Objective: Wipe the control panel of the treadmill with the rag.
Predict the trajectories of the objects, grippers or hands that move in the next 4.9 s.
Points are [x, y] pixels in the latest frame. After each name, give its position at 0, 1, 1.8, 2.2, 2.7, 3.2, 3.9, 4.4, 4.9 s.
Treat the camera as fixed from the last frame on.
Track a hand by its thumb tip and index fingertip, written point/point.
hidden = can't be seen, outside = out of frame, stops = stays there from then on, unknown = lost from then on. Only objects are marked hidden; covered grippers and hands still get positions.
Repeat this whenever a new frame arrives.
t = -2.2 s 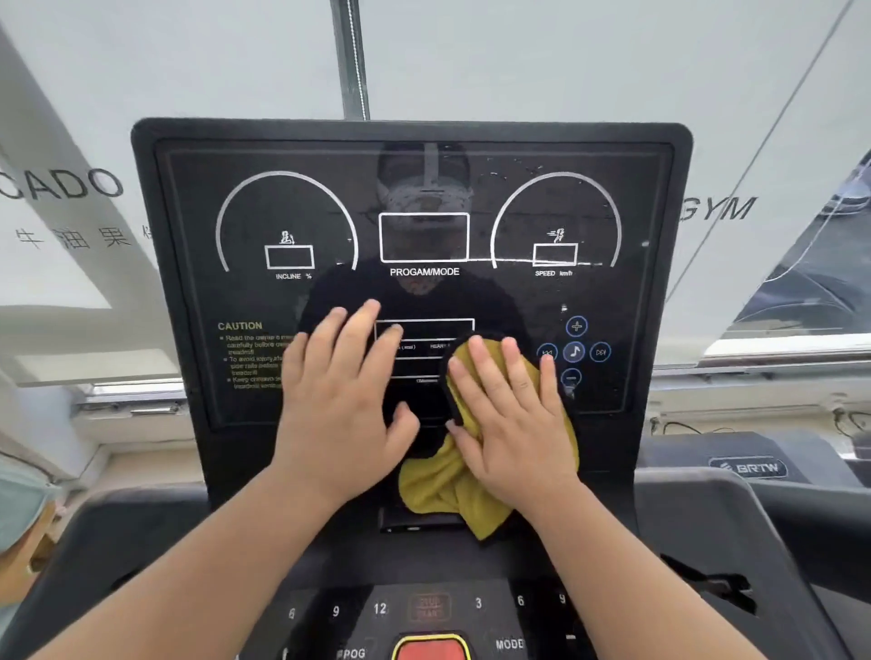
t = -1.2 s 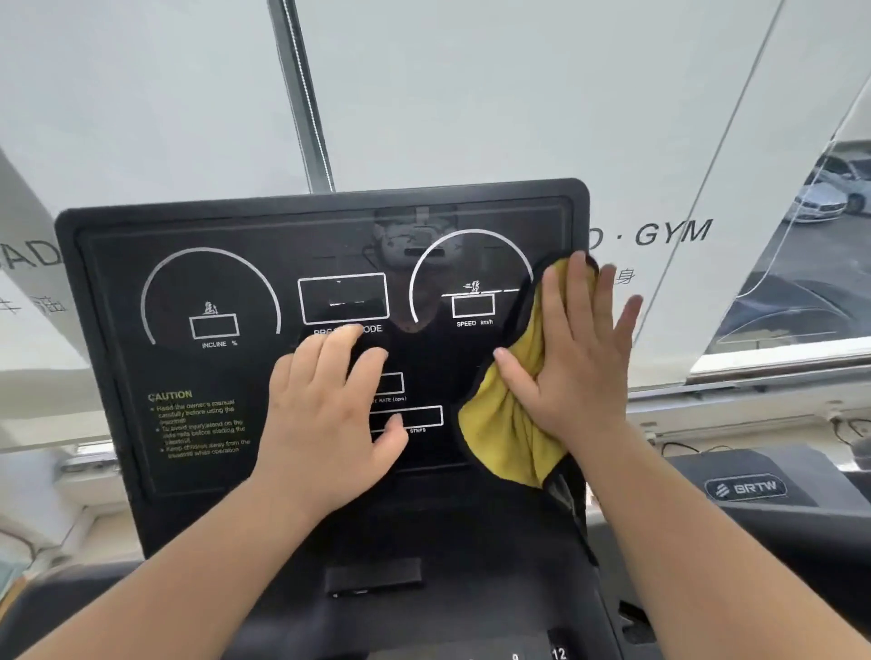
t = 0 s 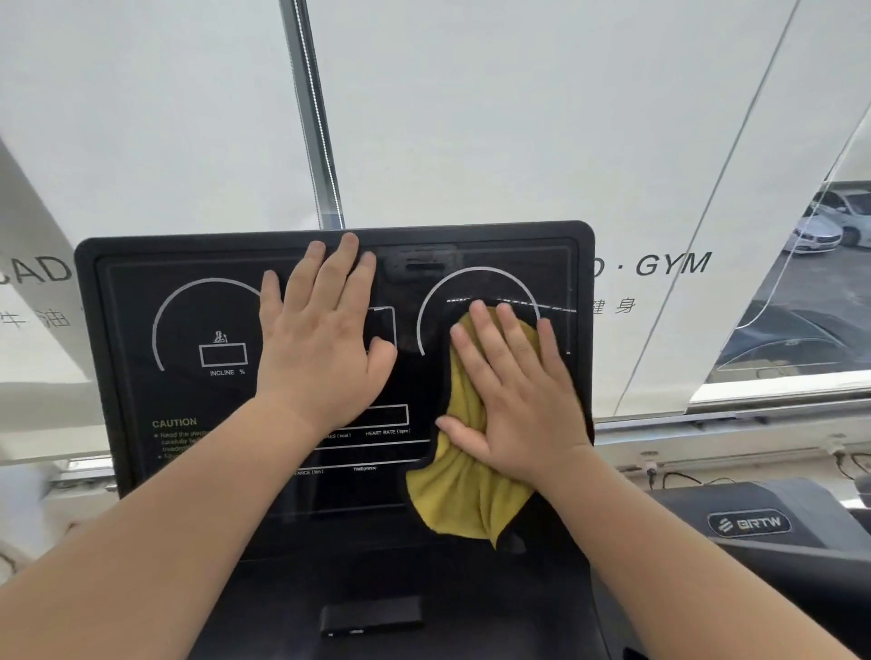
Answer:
yellow and gray rag: [485, 429] [526, 421] outside outside outside outside outside outside outside
left hand: [378, 336]/[361, 259] [361, 505]/[358, 434] outside/[358, 606] outside [432, 650]/[432, 642] outside outside outside outside
right hand: [444, 412]/[464, 322] [497, 372]/[556, 310] outside/[451, 587] outside/[484, 645] [556, 652]/[563, 639] outside [505, 621]/[598, 573] outside/[546, 597] outside

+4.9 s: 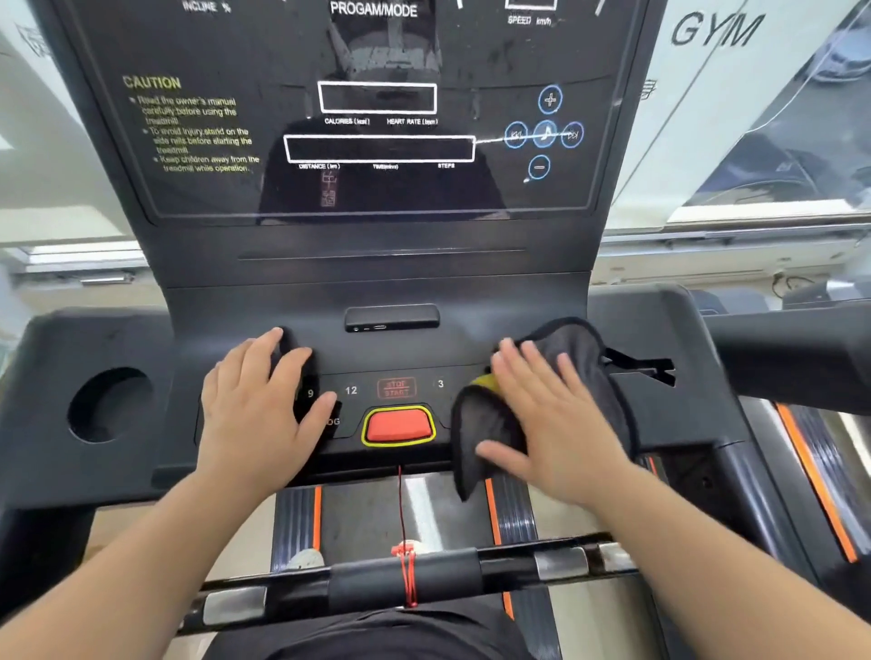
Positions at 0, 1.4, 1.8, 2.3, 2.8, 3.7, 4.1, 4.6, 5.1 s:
yellow and gray rag: [544, 401] [570, 397] [532, 411] [460, 405] [463, 403] [284, 419] [295, 401] [296, 420] [232, 424]
left hand: [326, 394]/[297, 361] [336, 403]/[301, 362] [334, 403]/[304, 366] [312, 410]/[297, 374] [212, 407]/[211, 376] [166, 425]/[179, 382] [150, 419]/[159, 376] [122, 391]/[130, 364] [118, 387]/[129, 362]
right hand: [479, 443]/[498, 362] [501, 376]/[561, 324] [475, 451]/[471, 391] [376, 408]/[429, 339] [361, 392]/[441, 338] [207, 497]/[183, 428] [222, 398]/[266, 321] [237, 472]/[250, 384] [170, 477]/[174, 389]

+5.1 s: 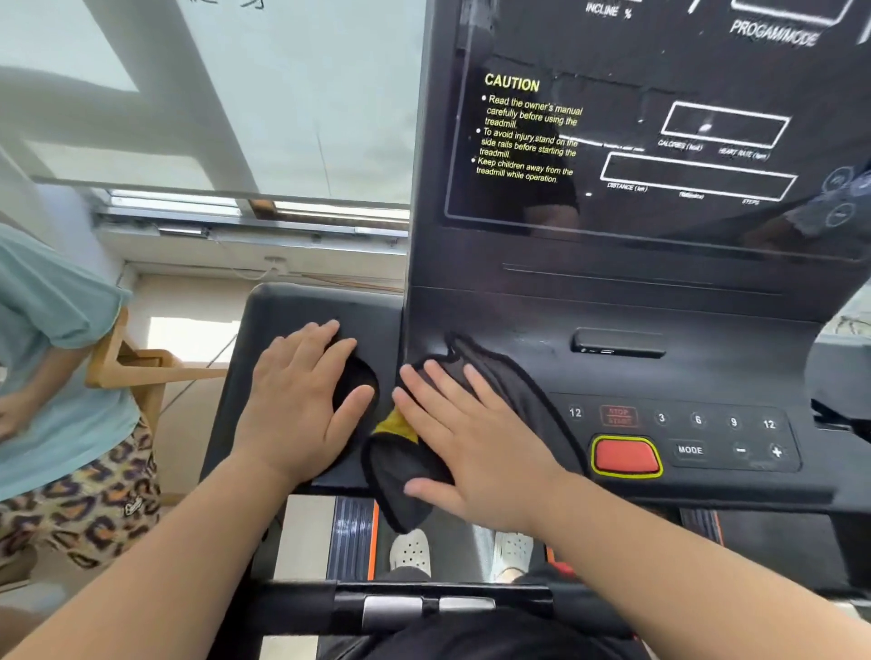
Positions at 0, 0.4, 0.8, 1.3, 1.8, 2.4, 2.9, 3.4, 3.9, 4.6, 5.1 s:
yellow and gray rag: [465, 433] [483, 409] [475, 373] [489, 386] [505, 358] [546, 359] [520, 362] [621, 354] [679, 356] [805, 257] outside
left hand: [365, 381]/[345, 351] [348, 364]/[341, 337] [407, 331]/[387, 284] [446, 363]/[426, 324] [453, 341]/[424, 295] [520, 337]/[482, 290] [488, 334]/[449, 281] [559, 354]/[530, 292] [618, 359]/[592, 289] [703, 250]/[690, 160] [672, 252]/[685, 162]
right hand: [408, 478]/[403, 388] [412, 414]/[429, 324] [438, 368]/[455, 273] [442, 382]/[452, 296] [480, 354]/[513, 259] [543, 345]/[584, 269] [485, 349]/[494, 271] [597, 351]/[654, 275] [706, 344]/[764, 289] [715, 278]/[760, 188] [843, 103]/outside

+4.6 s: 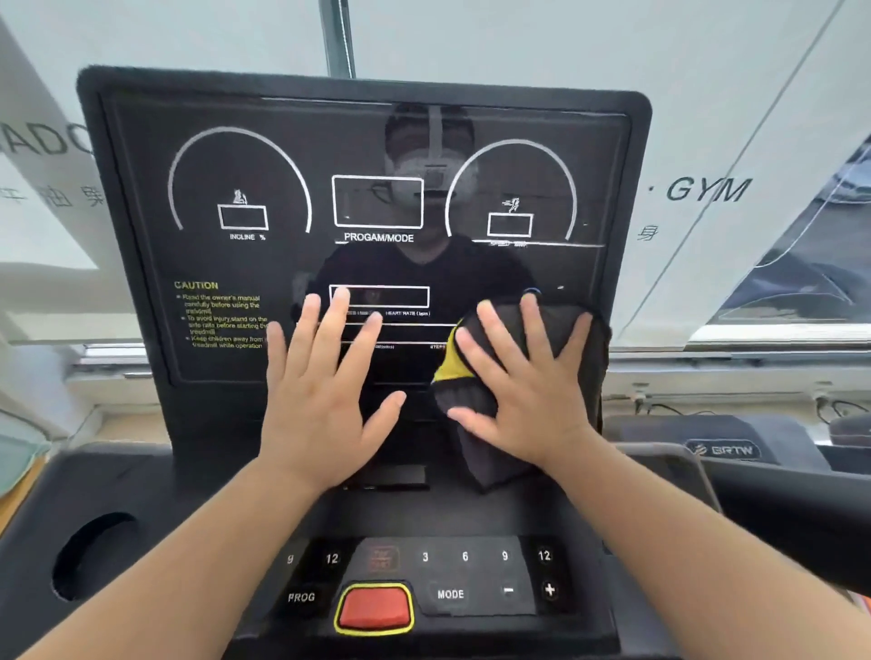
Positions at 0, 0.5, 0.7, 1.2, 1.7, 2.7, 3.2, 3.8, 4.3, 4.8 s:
yellow and gray rag: [520, 381] [543, 239] [527, 321] [547, 219] [548, 222] [464, 235] [479, 169] [510, 242] [406, 289] [461, 194]
left hand: [391, 390]/[365, 319] [385, 390]/[373, 318] [385, 396]/[375, 322] [380, 399]/[373, 326] [381, 397]/[376, 325] [335, 384]/[323, 317] [327, 385]/[320, 319] [320, 383]/[319, 315] [304, 355]/[281, 289] [211, 336]/[172, 266]
right hand: [455, 405]/[464, 328] [476, 268]/[502, 158] [466, 352]/[473, 266] [479, 246]/[486, 146] [500, 272]/[462, 194] [403, 275]/[393, 170] [415, 211]/[399, 105] [455, 275]/[438, 185] [350, 308]/[341, 220] [395, 155]/[495, 94]

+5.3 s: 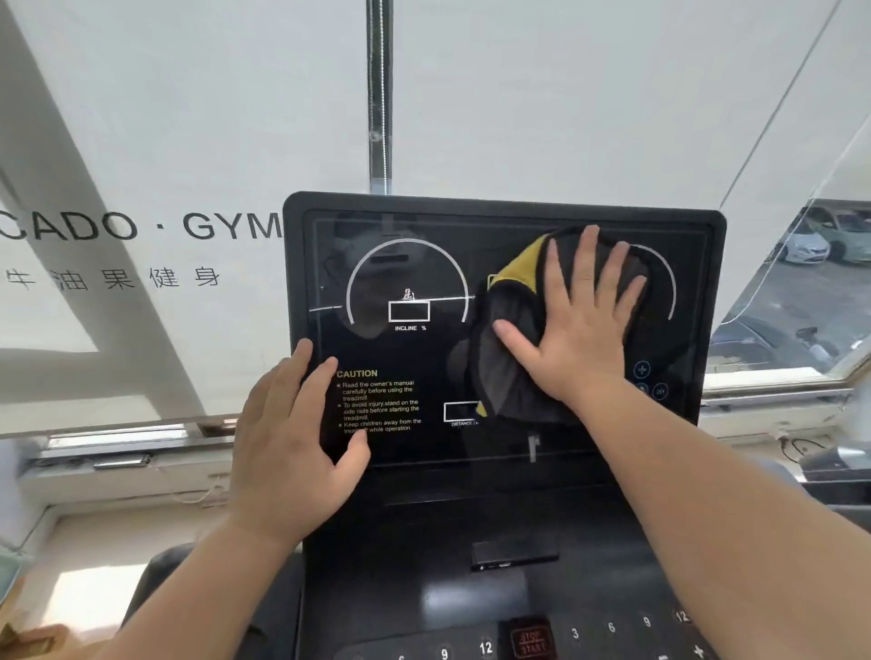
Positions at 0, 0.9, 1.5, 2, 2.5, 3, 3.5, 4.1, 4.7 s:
yellow and gray rag: [555, 324] [528, 314] [392, 303] [483, 367] [469, 467] [381, 472] [483, 520] [442, 521] [499, 405]
left hand: [360, 433]/[330, 367] [324, 446]/[306, 360] [312, 428]/[305, 360] [296, 441]/[303, 373] [328, 499]/[296, 432] [285, 522]/[296, 452] [320, 519]/[313, 459] [347, 502]/[297, 444] [371, 482]/[309, 438]
right hand: [497, 321]/[552, 245] [472, 294]/[530, 235] [329, 320]/[342, 236] [402, 368]/[471, 298] [415, 499]/[428, 410] [305, 518]/[331, 413] [441, 520]/[441, 455] [406, 530]/[426, 448] [420, 412]/[448, 340]

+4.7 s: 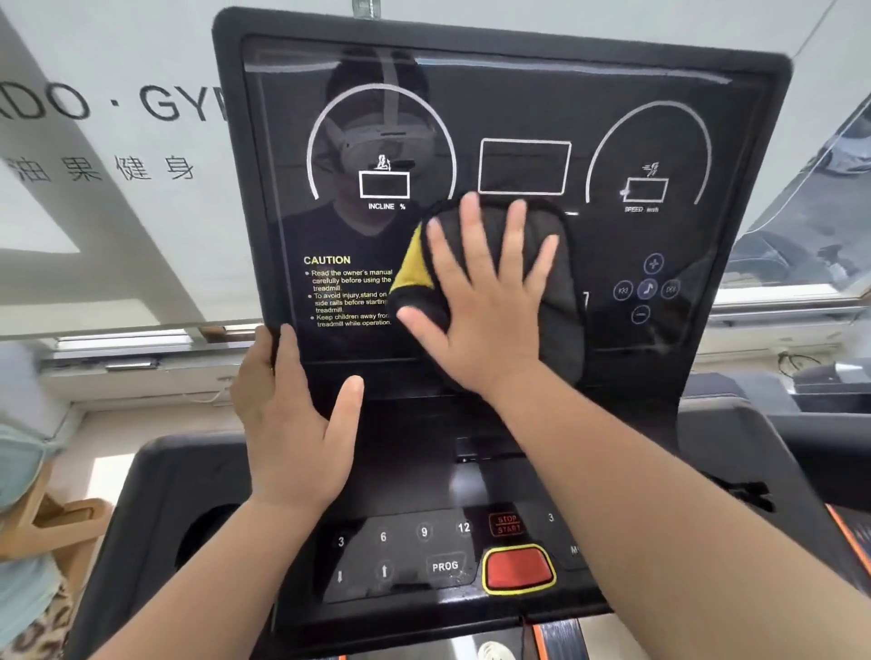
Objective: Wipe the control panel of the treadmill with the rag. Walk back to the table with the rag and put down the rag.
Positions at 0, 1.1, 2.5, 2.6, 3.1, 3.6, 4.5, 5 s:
yellow and gray rag: [490, 299] [381, 412] [375, 592] outside outside hidden hidden hidden
left hand: [347, 375]/[282, 331] [320, 416]/[279, 377] [238, 625]/[244, 653] outside unknown
right hand: [402, 306]/[435, 225] [343, 422]/[350, 337] [431, 499]/[411, 468] [403, 613]/[360, 523] outside unknown

